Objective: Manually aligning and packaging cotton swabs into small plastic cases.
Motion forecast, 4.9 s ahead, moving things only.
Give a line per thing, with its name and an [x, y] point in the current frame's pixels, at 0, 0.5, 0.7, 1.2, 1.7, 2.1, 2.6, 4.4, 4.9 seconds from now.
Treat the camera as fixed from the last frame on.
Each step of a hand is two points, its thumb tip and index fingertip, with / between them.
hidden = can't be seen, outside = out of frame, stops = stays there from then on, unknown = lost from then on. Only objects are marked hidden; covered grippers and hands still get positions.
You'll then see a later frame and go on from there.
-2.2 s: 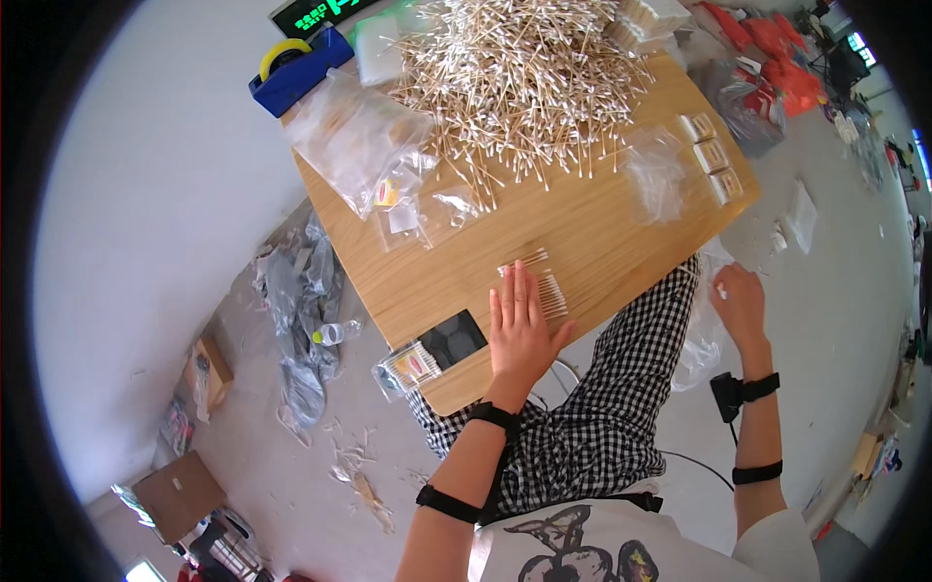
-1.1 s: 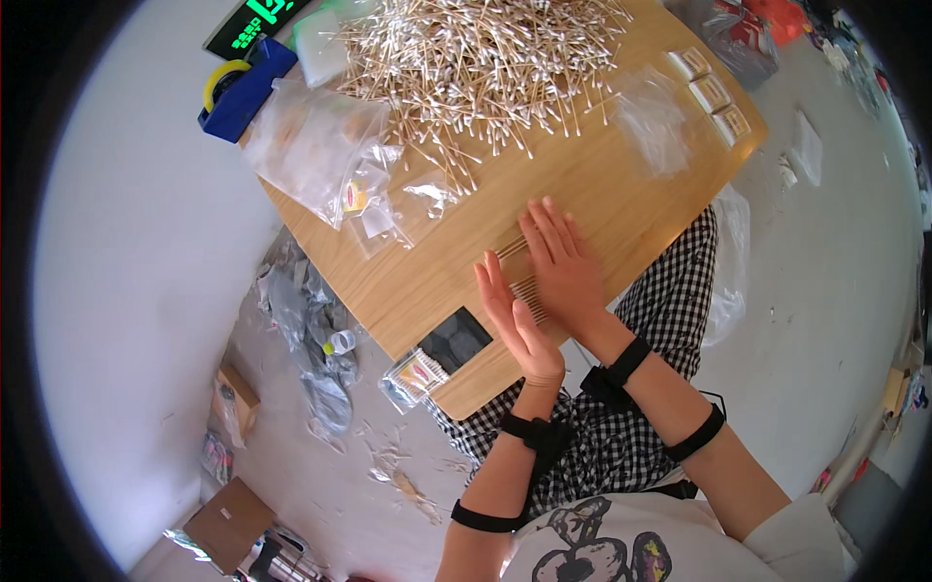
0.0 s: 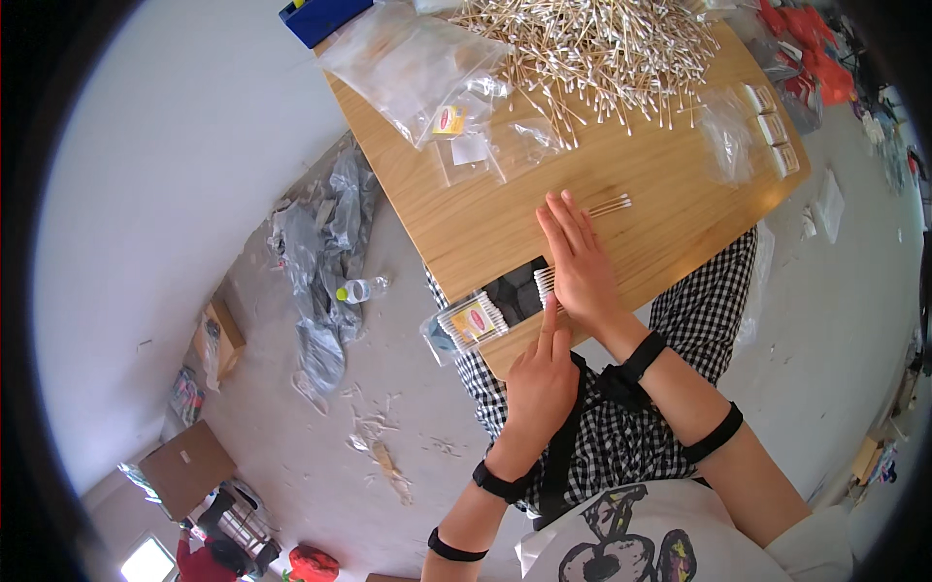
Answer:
bunch of cotton swabs: [556, 284] [551, 287] [548, 290] [549, 287] [592, 271] [649, 265] [649, 265] [547, 291] [472, 299]
left hand: [560, 359]/[561, 329] [560, 360]/[558, 347] [560, 361]/[558, 349] [558, 363]/[557, 331] [550, 341]/[553, 320] [587, 226]/[586, 223] [527, 268]/[524, 262] [431, 290]/[420, 269] [443, 284]/[454, 310]
right hand: [555, 252]/[540, 208] [566, 286]/[561, 275] [560, 292]/[559, 281] [576, 303]/[569, 285] [637, 315]/[617, 286] [775, 304]/[776, 277] [691, 284]/[692, 255] [545, 256]/[529, 212] [514, 254]/[487, 215]

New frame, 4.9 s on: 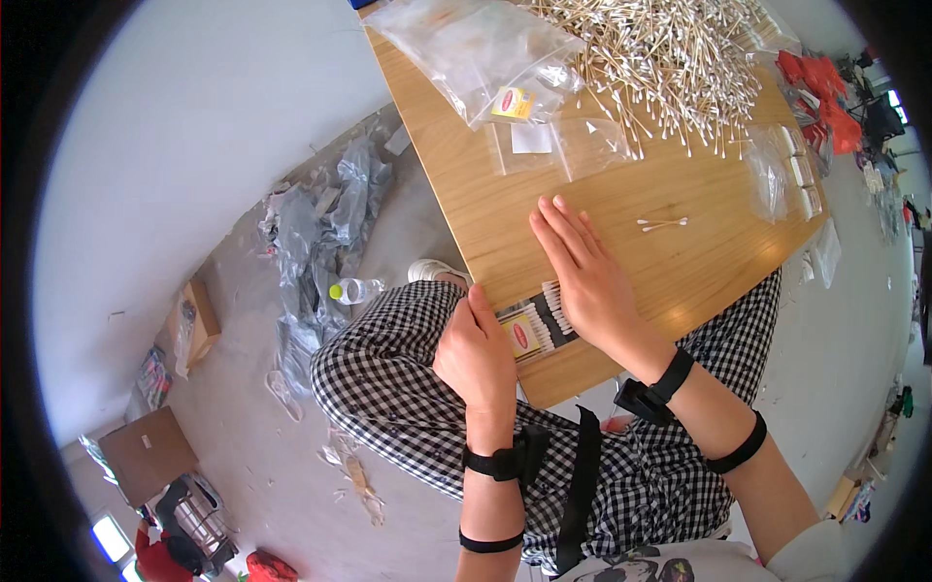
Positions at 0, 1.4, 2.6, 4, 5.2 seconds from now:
bunch of cotton swabs: hidden hidden [642, 118] [655, 266] [653, 260]
clear swab packet with yellow label: [518, 333] [508, 322] [503, 344] stops
few loose cotton swabs: [663, 223] [663, 223] [638, 267] hidden hidden
left hand: [476, 289]/[482, 321] [484, 289]/[493, 311] [622, 281]/[624, 270] [627, 278]/[631, 237] [625, 288]/[623, 209]
right hand: [562, 265]/[541, 215] [509, 296]/[488, 249] [613, 134]/[638, 124] [667, 246]/[672, 239] [655, 256]/[660, 246]

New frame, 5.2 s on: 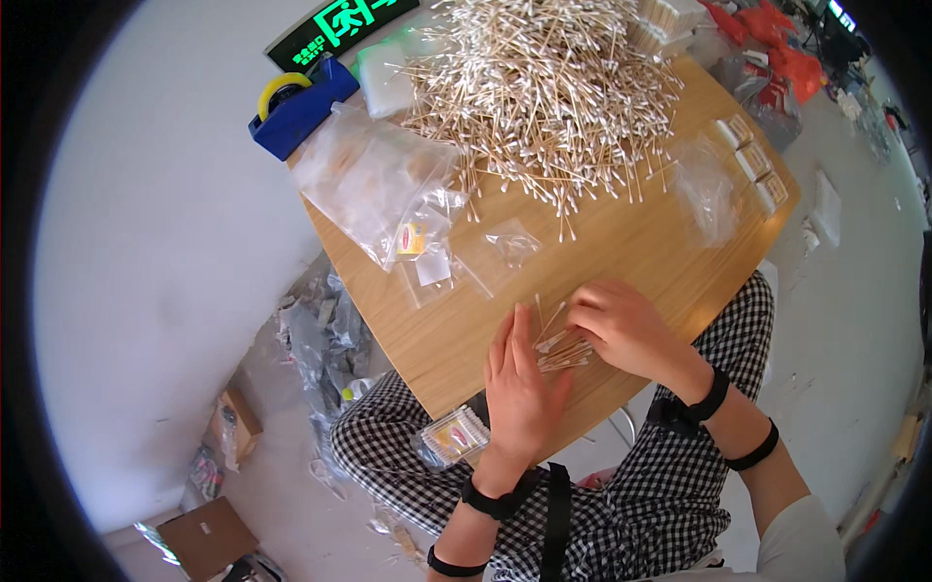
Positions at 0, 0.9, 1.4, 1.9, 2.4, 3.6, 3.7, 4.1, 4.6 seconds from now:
bunch of cotton swabs: [562, 348] [559, 316] [570, 327] [570, 342] [569, 336] [570, 328] [568, 328] [566, 341] [563, 343]
left hand: [558, 368]/[524, 308] [584, 344]/[524, 296] [584, 346]/[528, 304] [507, 386]/[486, 353] [524, 381]/[509, 343] unknown
right hand: [582, 331]/[579, 324] [608, 291]/[609, 271] [593, 291]/[593, 270] [574, 370]/[562, 303] [577, 358]/[566, 289] [608, 292]/[577, 255] [596, 287]/[567, 251] [603, 307]/[565, 278] [626, 285]/[602, 268]

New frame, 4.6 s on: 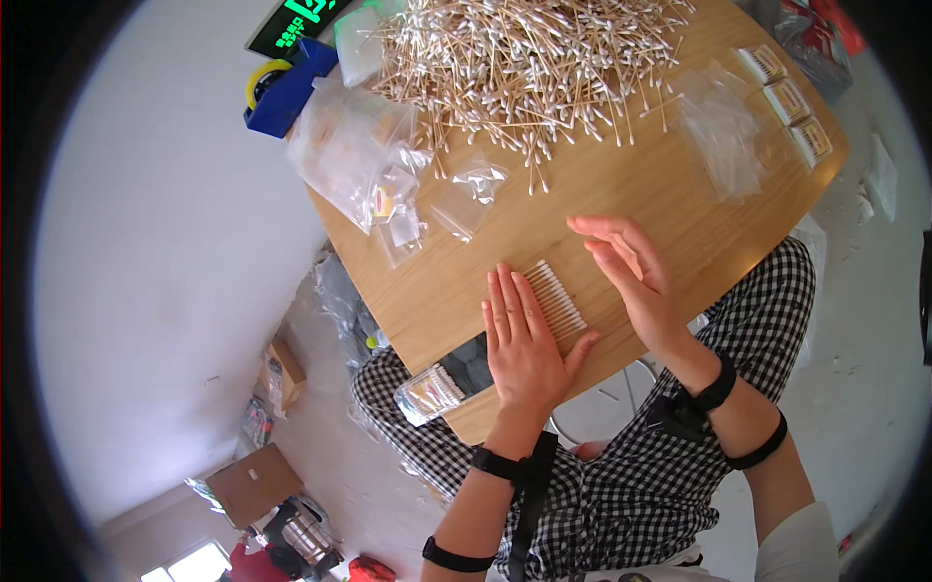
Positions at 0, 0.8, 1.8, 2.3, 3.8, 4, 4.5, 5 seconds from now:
few loose cotton swabs: hidden hidden hidden hidden [539, 273] [538, 273] [537, 271] [530, 237]
right hand: [603, 246]/[578, 225] [604, 308]/[603, 318] [603, 285]/[590, 292] [599, 283]/[589, 291] [590, 270]/[573, 270] [588, 270]/[570, 270] [578, 272]/[564, 271] [619, 245]/[591, 240]

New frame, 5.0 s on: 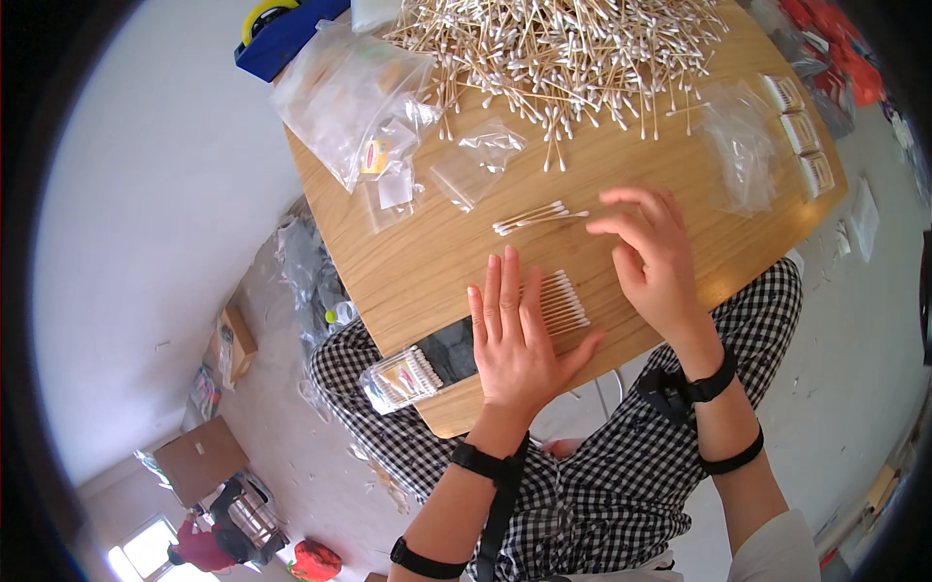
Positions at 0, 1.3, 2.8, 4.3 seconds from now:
bunch of cotton swabs: [556, 306] hidden hidden [525, 334]
right hand: [628, 237]/[602, 228] [602, 291]/[591, 302] [607, 279]/[578, 283] [514, 295]/[498, 240]

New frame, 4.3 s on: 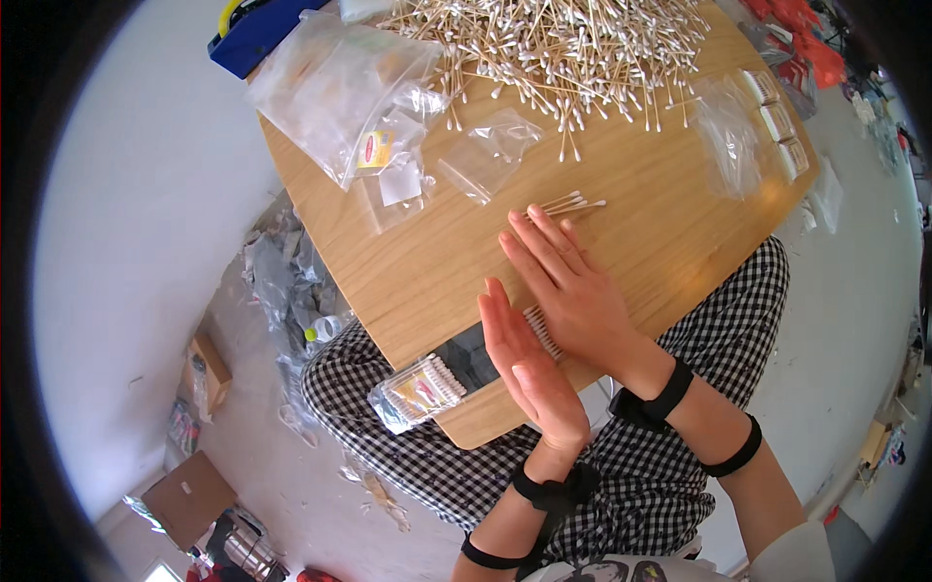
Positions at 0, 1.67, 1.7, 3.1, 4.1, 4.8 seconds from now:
bunch of cotton swabs: [548, 330] [466, 361] [466, 362] hidden hidden hidden
clear swab packet with yellow label: [417, 393] [436, 378] [436, 378] [420, 390] stops
few loose cotton swabs: [565, 205] [565, 205] [565, 205] [557, 295] hidden hidden
left hand: [510, 356]/[480, 293] [398, 342]/[424, 357] [398, 342]/[424, 356] [534, 302]/[530, 292] [544, 316]/[513, 234] [557, 324]/[537, 265]
right hand: [531, 292]/[512, 236] [466, 317]/[422, 273] [466, 317]/[422, 273] [556, 190]/[576, 180] [588, 288]/[578, 274] [578, 287]/[568, 265]

